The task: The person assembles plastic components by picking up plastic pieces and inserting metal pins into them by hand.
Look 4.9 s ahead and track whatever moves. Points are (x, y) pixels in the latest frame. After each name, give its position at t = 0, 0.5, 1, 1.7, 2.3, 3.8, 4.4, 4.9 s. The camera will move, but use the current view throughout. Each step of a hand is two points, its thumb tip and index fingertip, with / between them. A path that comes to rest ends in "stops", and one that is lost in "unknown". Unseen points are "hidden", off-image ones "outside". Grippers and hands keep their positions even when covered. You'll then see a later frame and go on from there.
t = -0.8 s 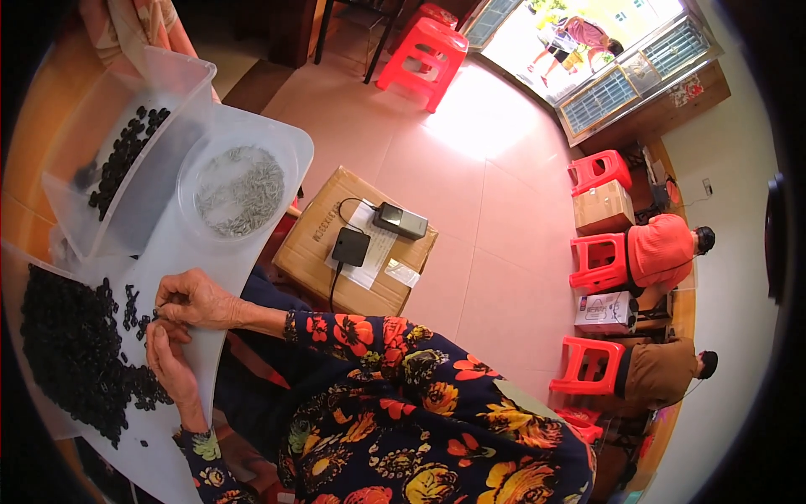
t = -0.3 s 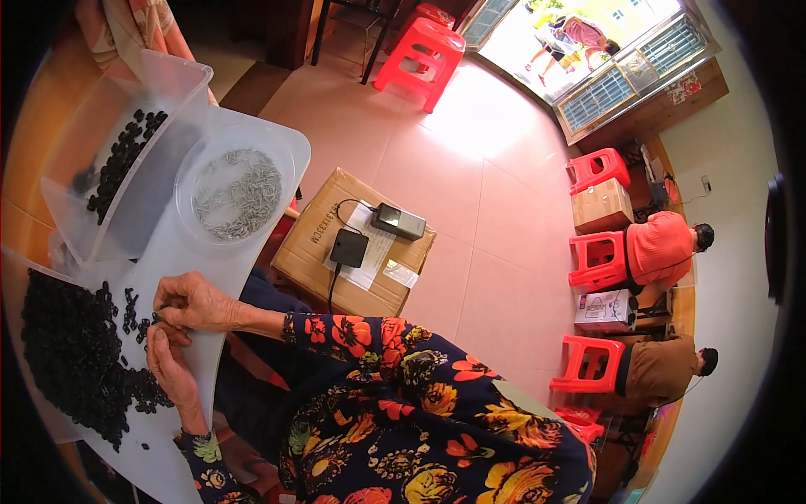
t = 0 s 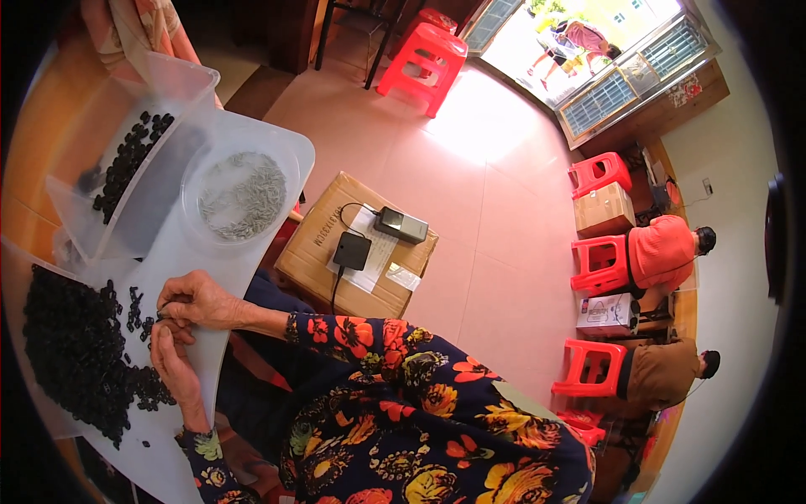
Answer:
small black plastic piece with metal pin: (159, 318) (161, 316) (163, 313) (175, 298) (177, 296) (178, 296) (178, 295) hidden
left hand: (162, 330)/(176, 330) (164, 330)/(180, 332) (166, 325)/(181, 334) (125, 321)/(123, 311) (113, 317)/(115, 308) (113, 339)/(115, 337) (100, 351)/(104, 347) (123, 342)/(121, 336)
right hand: (169, 309)/(166, 310) (172, 308)/(173, 310) (173, 305)/(171, 306) (174, 299)/(175, 300) (178, 298)/(179, 299) stops

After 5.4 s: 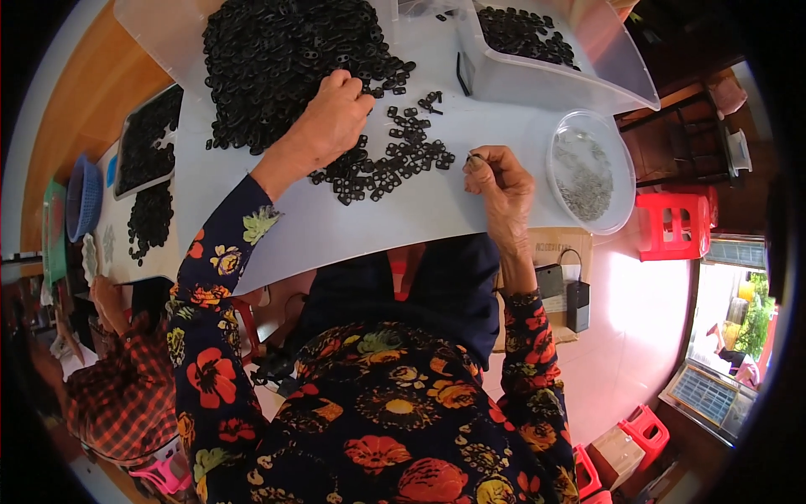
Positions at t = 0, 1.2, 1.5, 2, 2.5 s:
left hand: (358, 116)/(364, 109) (361, 113)/(363, 111) (355, 152)/(359, 142) (360, 146)/(367, 135) (417, 125)/(427, 118)

